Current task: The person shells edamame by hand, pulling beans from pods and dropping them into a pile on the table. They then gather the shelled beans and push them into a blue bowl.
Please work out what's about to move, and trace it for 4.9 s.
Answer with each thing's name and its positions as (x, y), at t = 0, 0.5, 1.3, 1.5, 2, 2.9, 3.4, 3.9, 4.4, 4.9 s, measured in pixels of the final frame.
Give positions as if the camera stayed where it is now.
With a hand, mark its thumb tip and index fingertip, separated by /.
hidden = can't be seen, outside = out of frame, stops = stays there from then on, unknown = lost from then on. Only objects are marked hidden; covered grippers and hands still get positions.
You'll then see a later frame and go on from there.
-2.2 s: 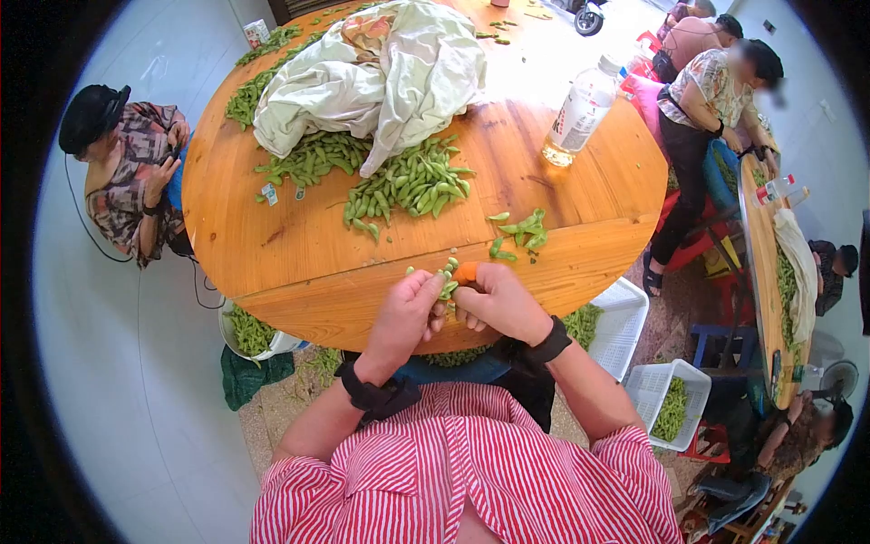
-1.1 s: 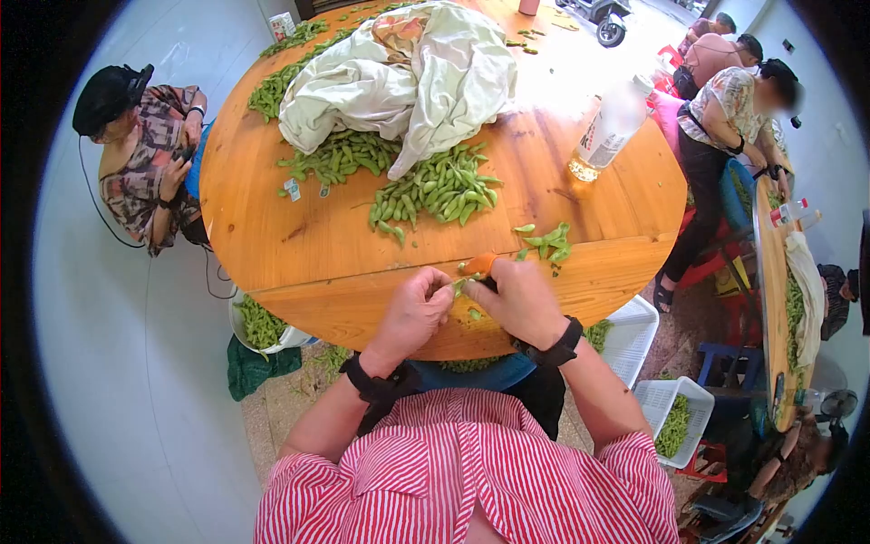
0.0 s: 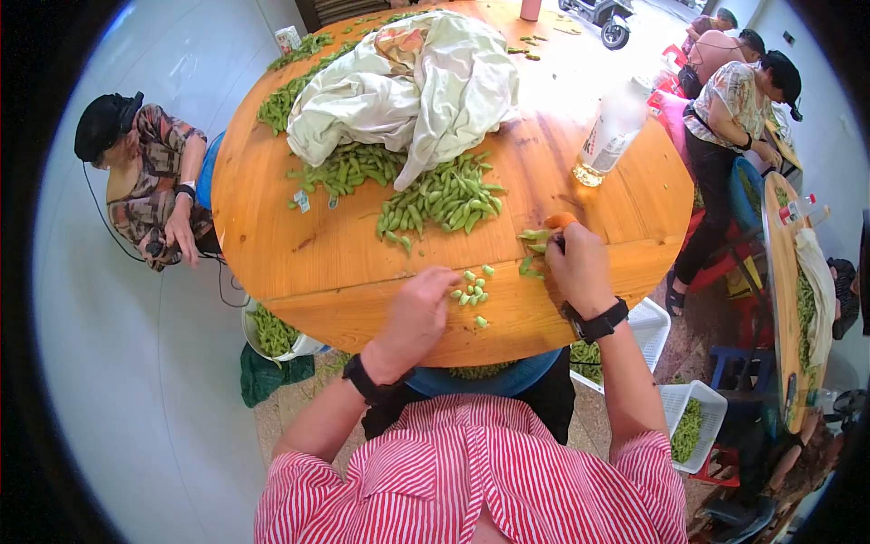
small black knife: (559, 242) (483, 272) (492, 273) (495, 273) (501, 273) (498, 277) (509, 274) (512, 276) (510, 284) (508, 286)
green edamame pod: hidden hidden hidden hidden (416, 238) (439, 241) (481, 266) (486, 275) (488, 282) (478, 290)
left hand: (446, 292)/(452, 277) (419, 257)/(415, 248) (458, 219)/(470, 212) (403, 211)/(411, 205) (411, 226)/(409, 218) (434, 252)/(431, 245) (470, 274)/(476, 270) (476, 280)/(482, 283) (483, 290)/(481, 280) (468, 292)/(472, 292)
right hand: (545, 241)/(553, 240) (486, 277)/(493, 273) (544, 280)/(542, 269) (522, 284)/(518, 275) (498, 279)/(496, 267) (492, 278)/(491, 265) (496, 275)/(491, 265) (501, 278)/(497, 268) (503, 283)/(501, 273) (490, 290)/(485, 285)

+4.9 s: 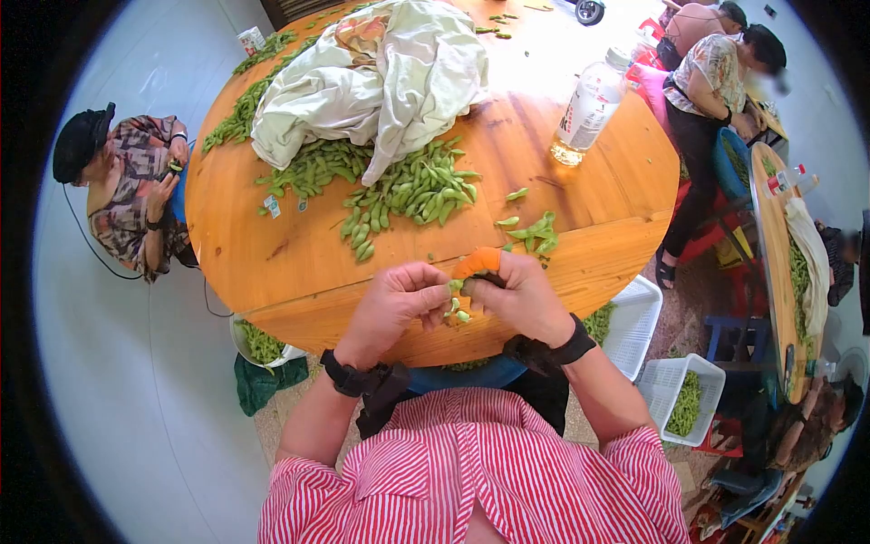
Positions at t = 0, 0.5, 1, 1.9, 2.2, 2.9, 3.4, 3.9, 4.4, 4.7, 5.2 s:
small black knife: (487, 279) (484, 276) (500, 308) (485, 275) (480, 264) (460, 263) (456, 268) (470, 272) (476, 271) stops
green edamame pod: (455, 286) (457, 286) (451, 287) (441, 259) (443, 266) (429, 265) (428, 264) (441, 265) (444, 276) stops
left hand: (445, 288)/(450, 287) (449, 288)/(451, 292) (439, 276)/(448, 285) (431, 248)/(444, 250) (436, 251)/(440, 250) (428, 259)/(442, 253) (419, 255)/(434, 258) (435, 271)/(438, 263) (448, 288)/(445, 278) (447, 284)/(447, 279) (439, 274)/(450, 275)
right hand: (468, 285)/(462, 280) (464, 284)/(458, 286) (467, 284)/(459, 284) (531, 250)/(531, 235) (451, 265)/(456, 259) (432, 267)/(434, 260) (435, 268)/(446, 263) (447, 274)/(457, 265) (457, 274)/(464, 263) (454, 274)/(457, 256) (458, 278)/(457, 269)

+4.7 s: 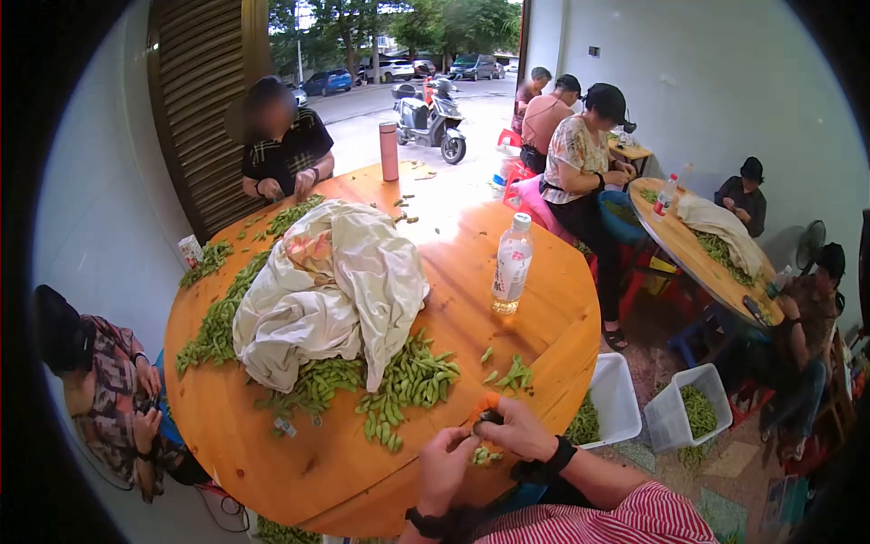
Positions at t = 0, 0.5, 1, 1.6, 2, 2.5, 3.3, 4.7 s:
small black knife: (489, 418) (494, 418) (505, 431) (519, 444) (499, 431) hidden hidden hidden
green edamame pod: (470, 431) (472, 432) (466, 429) (474, 427) (483, 434) (479, 428) (515, 369) hidden
left hand: (475, 437)/(471, 434) (467, 433)/(473, 430) (464, 427)/(467, 426) (463, 425)/(467, 423) (471, 435)/(480, 433) (468, 427)/(473, 422) (477, 439)/(473, 433) (452, 406)/(448, 406)
right hand: (476, 428)/(471, 415) (483, 428)/(479, 423) (494, 438)/(489, 427) (506, 454)/(505, 438) (487, 445)/(476, 424) (489, 432)/(491, 423) (520, 367)/(529, 361) (529, 362)/(528, 351)

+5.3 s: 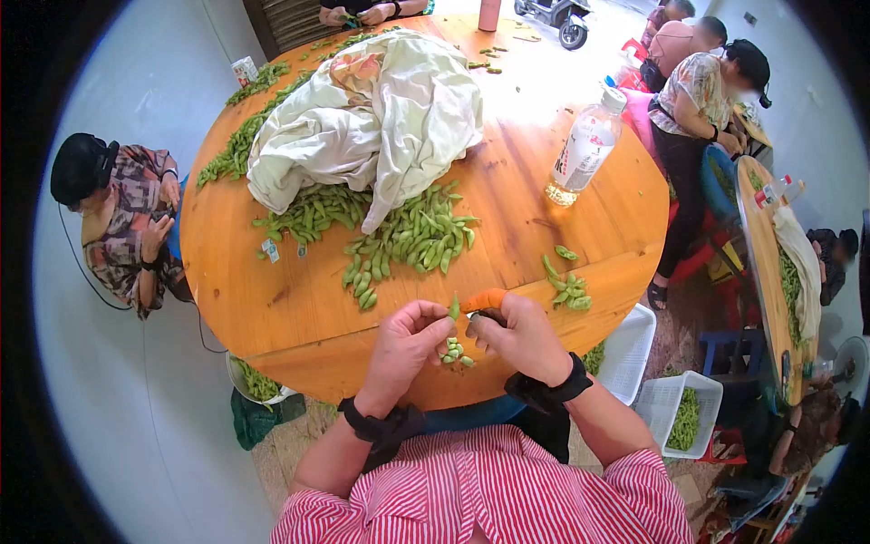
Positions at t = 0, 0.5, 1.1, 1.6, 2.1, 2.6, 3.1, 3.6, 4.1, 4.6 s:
small black knife: (489, 317) (480, 322) (480, 323) (480, 323) (482, 319) (480, 320) (481, 321) (495, 345) (499, 354) (499, 352)
left hand: (449, 320)/(449, 318) (454, 326)/(452, 322) (448, 332)/(442, 329) (453, 337)/(444, 327) (448, 334)/(443, 328) (458, 339)/(445, 335) (452, 332)/(455, 333) (442, 315)/(453, 324) (450, 332)/(446, 315) (437, 334)/(432, 320)
right hand: (475, 320)/(468, 306) (472, 325)/(477, 324) (468, 324)/(473, 318) (468, 331)/(468, 329) (466, 327)/(464, 330) (467, 330)/(461, 329) (466, 326)/(460, 332) (457, 317)/(459, 322) (459, 309)/(459, 319) (463, 302)/(465, 314)

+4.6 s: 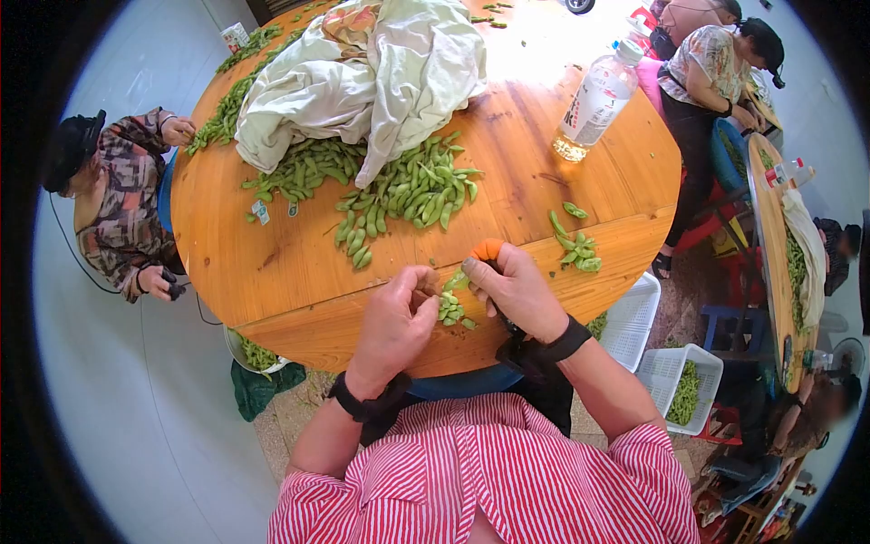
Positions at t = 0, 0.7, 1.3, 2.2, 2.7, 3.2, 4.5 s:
small black knife: (503, 316) (501, 322) (483, 284) hidden hidden hidden hidden
green edamame pod: (457, 280) (456, 293) (452, 289) (450, 289) (460, 295) (546, 232) hidden
left hand: (436, 295)/(431, 279) (447, 295)/(443, 287) (447, 294)/(444, 292) (442, 280)/(447, 280) (456, 288)/(461, 290) (443, 305)/(441, 293) (387, 277)/(379, 252)
right hand: (464, 260)/(466, 273) (459, 285)/(458, 292) (460, 286)/(458, 294) (504, 282)/(518, 260) (476, 313)/(484, 307) (551, 238)/(559, 237) (524, 273)/(503, 240)

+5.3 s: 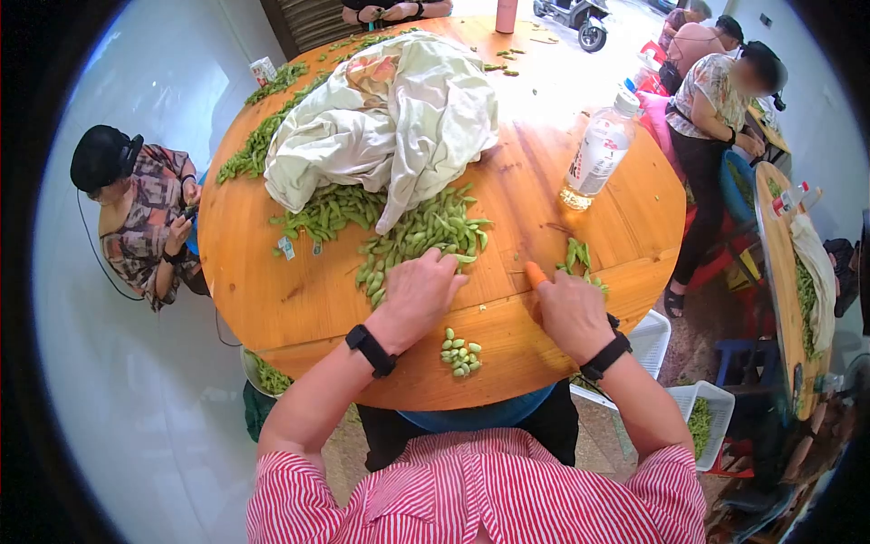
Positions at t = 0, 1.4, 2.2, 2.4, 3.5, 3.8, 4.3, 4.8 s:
green edamame pod: (461, 258) (470, 331) (465, 331) (462, 330) (456, 323) (462, 321) (468, 316) hidden
left hand: (460, 280)/(448, 274) (464, 336)/(461, 326) (460, 338)/(455, 327) (456, 327)/(459, 331) (452, 325)/(456, 314) (449, 330)/(458, 316) (456, 325)/(458, 310) (461, 332)/(464, 320)
right hand: (547, 297)/(539, 273) (482, 326)/(490, 327) (477, 330)/(478, 326) (475, 331)/(479, 326) (460, 334)/(477, 320) (464, 331)/(480, 320) (471, 322)/(484, 314) (527, 302)/(536, 295)

